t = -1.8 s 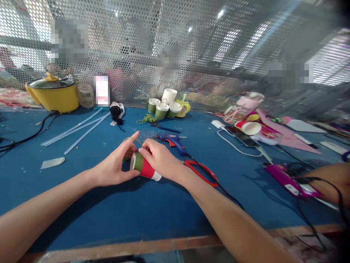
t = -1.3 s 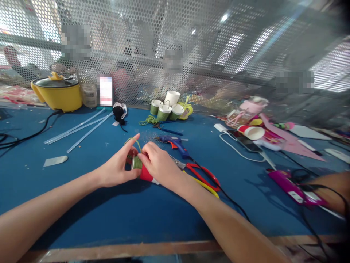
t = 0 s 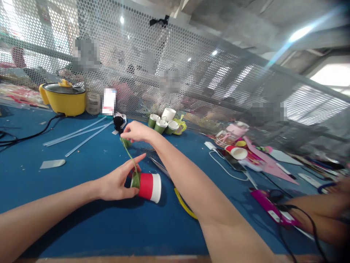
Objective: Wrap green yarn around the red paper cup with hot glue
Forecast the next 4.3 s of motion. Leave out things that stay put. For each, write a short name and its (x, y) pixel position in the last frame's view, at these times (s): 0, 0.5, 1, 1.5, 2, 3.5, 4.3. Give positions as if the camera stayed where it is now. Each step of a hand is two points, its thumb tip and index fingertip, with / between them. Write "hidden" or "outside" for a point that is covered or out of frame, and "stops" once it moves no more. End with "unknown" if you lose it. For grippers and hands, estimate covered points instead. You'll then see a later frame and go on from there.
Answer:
red paper cup: (146, 186) (146, 184) (143, 177) (140, 170) (138, 171) (137, 168) (138, 171)
green yarn: (125, 144) (122, 154) (119, 155) (119, 152) (119, 150) (118, 151) (117, 154)
blue hot glue gun: (170, 156) (170, 156) (170, 146) (165, 160) (164, 167) (163, 172) (165, 170)
left hand: (136, 190)/(145, 154) (136, 188)/(139, 148) (134, 182)/(142, 146) (131, 174)/(135, 138) (131, 171)/(134, 136) (131, 173)/(135, 137) (131, 174)/(140, 140)
right hand: (125, 134)/(127, 137) (170, 146)/(167, 145) (171, 158)/(171, 154) (163, 170)/(165, 174) (164, 174)/(161, 178) (164, 179)/(163, 183) (165, 177)/(161, 176)

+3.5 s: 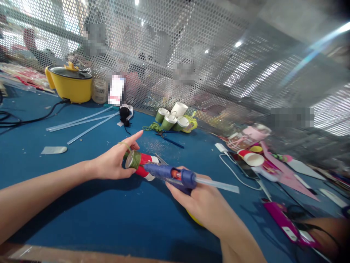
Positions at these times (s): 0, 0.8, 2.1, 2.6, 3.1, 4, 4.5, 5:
red paper cup: (141, 164) (142, 167) (146, 172) (146, 173) (143, 167) (145, 168) (145, 168) (143, 177)
blue hot glue gun: (174, 175) (177, 173) (178, 169) (178, 169) (177, 177) (181, 162) (174, 149) (181, 156)
left hand: (133, 168)/(142, 130) (134, 170)/(146, 134) (134, 176)/(153, 145) (134, 175)/(153, 145) (134, 170)/(145, 133) (134, 171)/(144, 132) (134, 171)/(146, 133) (135, 175)/(145, 135)
right hand: (170, 179)/(168, 184) (172, 177)/(167, 176) (174, 175)/(168, 174) (173, 175)/(168, 171) (171, 182)/(171, 187) (171, 169)/(173, 176) (172, 151)/(177, 159) (131, 162)/(133, 166)

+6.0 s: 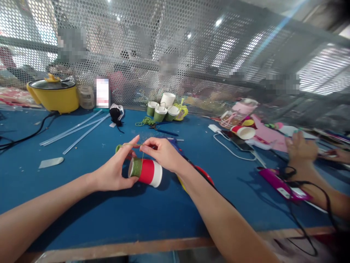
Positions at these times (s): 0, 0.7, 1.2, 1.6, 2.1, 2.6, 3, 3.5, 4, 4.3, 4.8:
red paper cup: (146, 171) (146, 173) (144, 171) (144, 170) (145, 171) (143, 170) (139, 171) (138, 171) (146, 175) stops
green yarn: (119, 149) (115, 152) (113, 151) (113, 150) (113, 151) (113, 152) (112, 150) (112, 151) (132, 135) (140, 118) (141, 119)
left hand: (136, 176)/(139, 136) (136, 178)/(142, 139) (139, 172)/(135, 135) (139, 170)/(135, 135) (138, 171)/(137, 137) (138, 172)/(139, 139) (137, 167)/(137, 139) (135, 166)/(136, 138) (140, 171)/(143, 146) (140, 175)/(145, 148) (140, 174)/(138, 137)
right hand: (140, 147)/(141, 151) (140, 152)/(143, 157) (139, 151)/(141, 156) (139, 150)/(142, 155) (141, 149)/(143, 155) (140, 150)/(143, 155) (137, 152)/(138, 158) (136, 152)/(137, 158) (135, 114)/(136, 116) (140, 92)/(137, 88) (143, 109)/(144, 112)

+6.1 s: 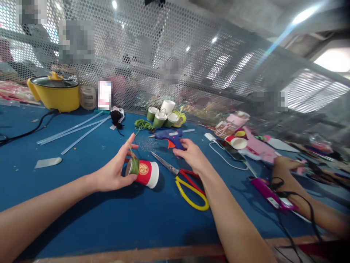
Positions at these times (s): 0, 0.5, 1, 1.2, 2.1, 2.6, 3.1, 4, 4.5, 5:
red paper cup: (143, 172) (140, 167) (140, 166) (140, 167) (138, 167) (137, 166) (139, 167) (140, 169) (142, 170) (142, 171)
blue hot glue gun: (170, 137) (170, 152) (181, 120) (171, 142) (167, 164) (167, 167) (169, 165) (169, 161) stops
left hand: (136, 174)/(133, 134) (133, 169)/(130, 130) (133, 168)/(129, 130) (133, 169)/(129, 130) (134, 167)/(129, 128) (133, 168)/(130, 130) (132, 170)/(133, 131) (133, 172)/(136, 133) (133, 174)/(138, 135) (133, 175)/(140, 136)
right hand: (172, 150)/(173, 144) (162, 161)/(164, 164) (173, 126)/(175, 132) (162, 151)/(168, 162) (160, 175)/(163, 181) (161, 175)/(163, 178) (163, 173)/(162, 173) (163, 171)/(161, 169) (164, 171)/(166, 177) (164, 170)/(164, 174)

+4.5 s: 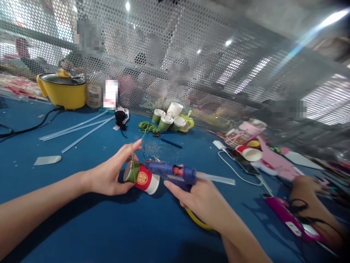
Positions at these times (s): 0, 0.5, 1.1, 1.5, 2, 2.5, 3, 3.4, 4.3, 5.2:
red paper cup: (143, 178) (143, 179) (141, 176) (141, 172) (142, 178) (143, 179) (143, 179) (142, 178) (141, 171) (142, 180)
blue hot glue gun: (174, 173) (174, 173) (177, 182) (173, 185) (176, 174) (177, 174) (177, 172) (175, 174) (184, 150) (177, 158)
left hand: (132, 181)/(141, 139) (132, 182)/(143, 141) (133, 179)/(138, 136) (133, 178)/(137, 134) (133, 180)/(141, 139) (132, 182)/(145, 144) (132, 181)/(146, 144) (133, 180)/(142, 140) (132, 175)/(135, 134) (134, 181)/(139, 136)
right hand: (166, 181)/(168, 188) (167, 181)/(166, 184) (168, 187)/(168, 189) (166, 192)/(170, 197) (167, 182)/(175, 200) (167, 181)/(181, 204) (168, 181)/(167, 186) (169, 183)/(171, 194) (176, 157)/(179, 161) (133, 165)/(136, 169)

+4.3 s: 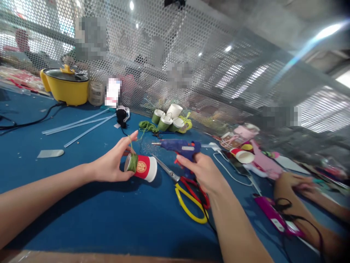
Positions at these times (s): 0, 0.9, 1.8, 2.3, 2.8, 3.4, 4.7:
red paper cup: (142, 167) (143, 174) (149, 181) (147, 179) (144, 174) (148, 178) (146, 181)
blue hot glue gun: (183, 148) (176, 155) stops
left hand: (132, 170)/(137, 131) (134, 175)/(141, 134) (135, 184)/(149, 144) (140, 180)/(139, 136) (143, 179)/(139, 139) (141, 184)/(146, 142) (145, 183)/(144, 157)
right hand: (174, 154)/(177, 158) (135, 161)/(137, 164) (141, 156)/(145, 161) (144, 156)/(147, 161) (145, 155)/(148, 160) (146, 154)/(149, 160) (144, 155)/(146, 160)

